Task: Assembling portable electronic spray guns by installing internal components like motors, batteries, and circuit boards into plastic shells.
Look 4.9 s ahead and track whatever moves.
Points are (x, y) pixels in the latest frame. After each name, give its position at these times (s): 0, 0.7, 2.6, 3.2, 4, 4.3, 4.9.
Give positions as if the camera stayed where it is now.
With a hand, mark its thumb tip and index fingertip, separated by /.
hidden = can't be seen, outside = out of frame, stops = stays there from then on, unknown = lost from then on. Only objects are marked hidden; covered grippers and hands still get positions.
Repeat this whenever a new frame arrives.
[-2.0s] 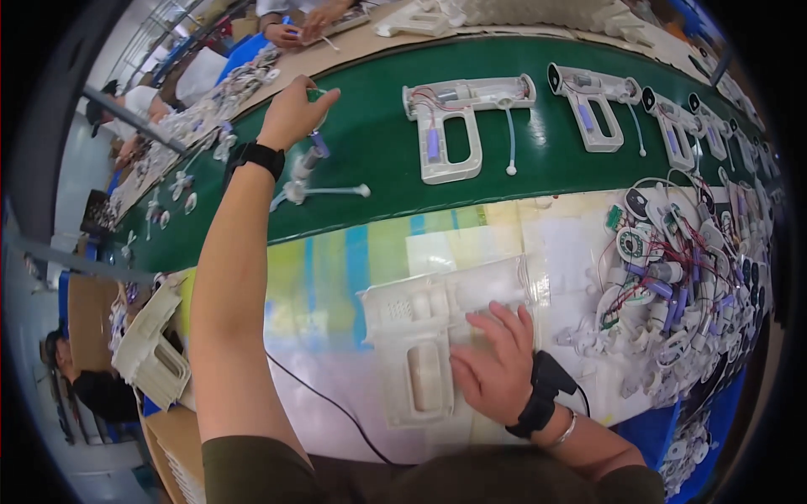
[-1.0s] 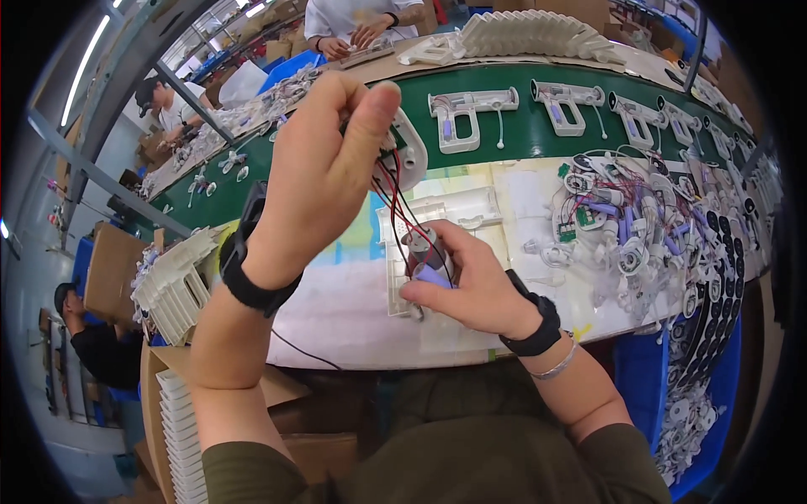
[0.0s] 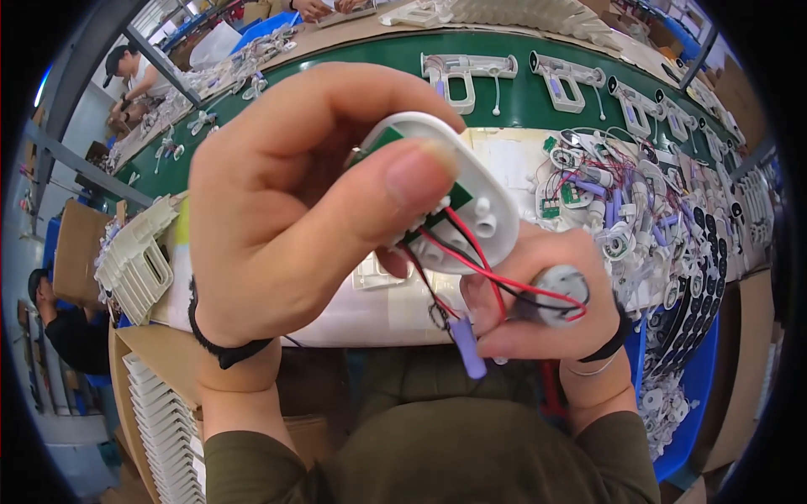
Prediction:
wired motor, battery and circuit board assembly: (504, 271) (374, 169) (403, 192) (358, 207) (366, 200) (364, 195) (388, 212)
left hand: (412, 160)/(427, 121) (335, 169)/(318, 158) (380, 251)/(384, 239) (350, 242)/(349, 226) (364, 258)/(366, 240) (368, 257)/(373, 225) (348, 248)/(342, 217)
right hand: (468, 335)/(471, 301) (400, 176)/(395, 163) (424, 200)/(423, 190) (376, 216)/(368, 213) (390, 215)/(391, 218) (390, 218)/(392, 220) (490, 219)/(502, 185)

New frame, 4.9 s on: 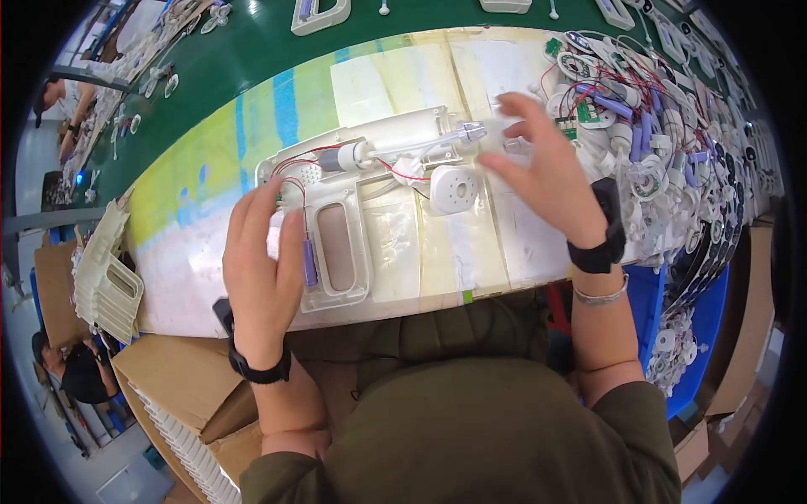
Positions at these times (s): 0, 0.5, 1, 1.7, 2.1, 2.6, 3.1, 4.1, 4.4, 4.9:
white plastic spray gun shell: (347, 189) (347, 189) (347, 189) (347, 189) (347, 189) (347, 189) (325, 225) (357, 189) stops
wired motor, battery and circuit board assembly: (347, 157) (374, 144) (333, 152) (284, 163) (272, 168) (368, 126) (379, 114) (357, 158) (354, 157) (348, 152)
left hand: (304, 219)/(287, 180) (380, 121)/(371, 106) (323, 124)/(314, 109) (220, 134)/(235, 129) (207, 143)/(220, 136) (358, 145)/(360, 142) (372, 144)/(369, 138) (345, 213)/(322, 147) (353, 211)/(325, 150) (356, 211)/(332, 146)
right hand: (490, 148)/(502, 102) (431, 219)/(440, 166) (383, 216)/(400, 144) (420, 196)/(390, 188) (408, 193)/(385, 178) (408, 110)/(395, 83) (389, 129)/(391, 90) (430, 118)/(456, 110) (425, 125)/(450, 112) (426, 129)/(411, 111)

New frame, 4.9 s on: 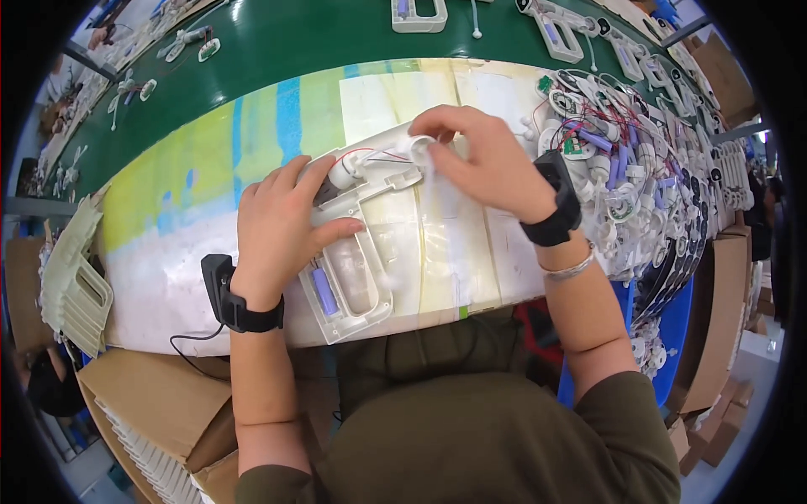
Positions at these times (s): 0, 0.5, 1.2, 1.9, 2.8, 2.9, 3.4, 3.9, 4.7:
white plastic spray gun shell: (353, 208) (349, 255) (341, 219) (341, 219) (341, 219) (341, 219) (341, 219) (351, 217) (335, 20)
wired motor, battery and circuit board assembly: (353, 168) (406, 149) (351, 171) (333, 151) (334, 158) (337, 172) (341, 180) (366, 180) outside
left hand: (352, 228)/(333, 160) (393, 173)/(383, 166) (324, 165)/(339, 119) (304, 184)/(299, 165) (312, 188)/(310, 181) (315, 201)/(313, 196) (329, 189)/(322, 133) (349, 202)/(356, 152) (336, 14)/outside
right hand: (432, 152)/(418, 134) (439, 142)/(422, 132) (425, 188)/(404, 168) (366, 154)/(359, 129) (369, 161)/(357, 134) (373, 172)/(359, 147) (388, 194)/(390, 183) (392, 205)/(386, 199) (398, 199)/(389, 168)

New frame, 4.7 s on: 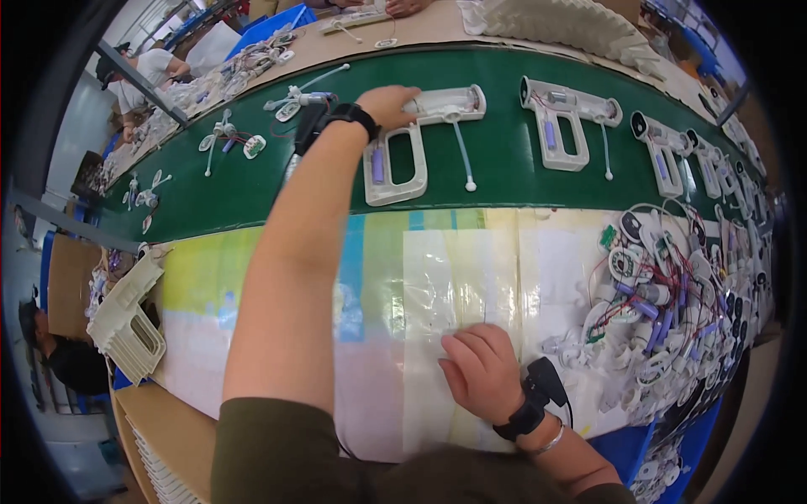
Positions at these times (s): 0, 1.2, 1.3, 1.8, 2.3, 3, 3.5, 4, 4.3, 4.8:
white plastic spray gun shell: (410, 132) (459, 242) stops
wired motor, battery and circuit board assembly: (416, 110) (448, 225) stops
white plastic spray gun shell: (130, 315) (382, 359) (400, 366) (402, 366) (397, 366) (374, 396) stops
wired motor, battery and circuit board assembly: (306, 101) (306, 101) (306, 101) (339, 91) (330, 120) hidden hidden (353, 431) (357, 412) (366, 402)
left hand: (411, 119)/(416, 91) (405, 350)/(402, 283) (412, 322)/(423, 268) (356, 122)/(372, 109) (332, 140)/(332, 130) unknown
right hand: (447, 359)/(443, 338) (487, 333)/(495, 317) (482, 339)/(491, 322) (463, 361)/(464, 349) (465, 343)/(465, 335) outside/(505, 459) outside/(490, 495) (427, 364)/(433, 336) (420, 347)/(432, 327) (413, 359)/(424, 339)

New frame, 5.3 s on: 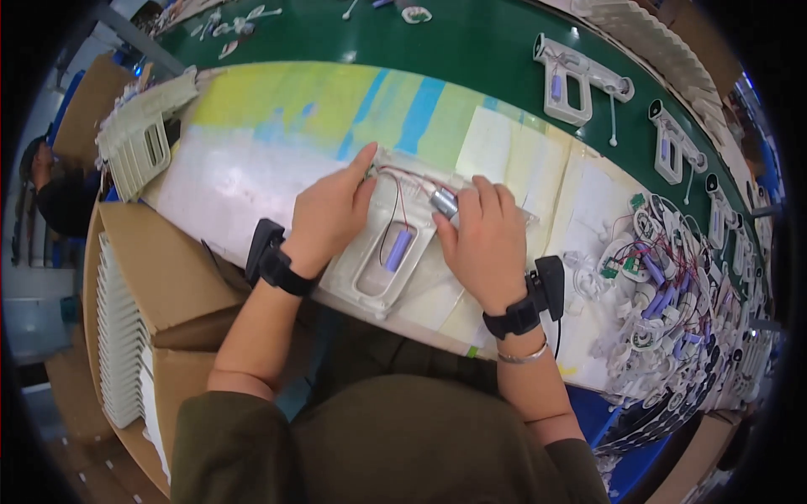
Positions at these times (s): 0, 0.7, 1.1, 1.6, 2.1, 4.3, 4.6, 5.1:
wired motor, battery and circuit board assembly: (425, 197) (422, 206) (410, 199) (368, 200) (369, 202) (468, 184) (489, 199) (460, 185)
left hand: (367, 187)/(371, 151) (382, 247)/(381, 240) (366, 233)/(367, 233) (375, 254)/(366, 233) (373, 268)/(368, 252) (405, 197)/(409, 162) (501, 235)/(525, 206) (496, 241)/(503, 232)
right hand: (440, 224)/(462, 205) (454, 211)/(465, 181) (377, 229)/(366, 203) (400, 209)/(400, 210) (407, 216)/(402, 219) (530, 268)/(551, 252) (537, 264)/(561, 246) (541, 259)/(546, 238)

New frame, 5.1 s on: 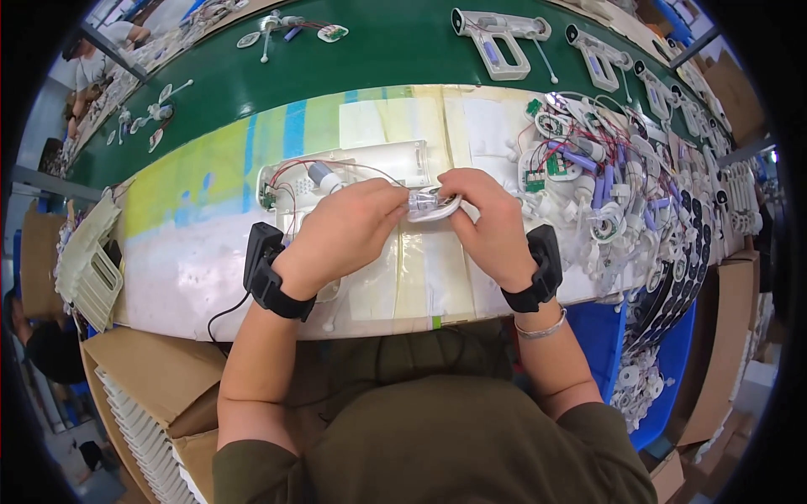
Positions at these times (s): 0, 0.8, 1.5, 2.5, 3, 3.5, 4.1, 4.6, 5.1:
white plastic spray gun shell: (322, 195) (327, 207) (334, 217) (314, 237) (314, 237) (314, 237) (314, 237) (314, 237) (328, 234)
wired motor, battery and circuit board assembly: (347, 180) (347, 165) (351, 185) (408, 174) (398, 185) (332, 191) (344, 177) (341, 198) (361, 194)
left hand: (400, 212)/(404, 200) (350, 173)/(336, 122) (347, 225)/(327, 164) (394, 190)/(392, 189) (375, 192)/(383, 189) (306, 212)/(310, 174) (320, 215)/(314, 211) (321, 207)/(320, 159) (347, 215)/(360, 165)
right hand: (455, 205)/(446, 185) (427, 146)/(448, 151) (429, 168)/(450, 168) (427, 174)/(412, 153) (412, 211)/(393, 197) (390, 206)/(379, 176) (366, 185)/(361, 159) (381, 207)/(379, 192) (383, 223)/(380, 217)

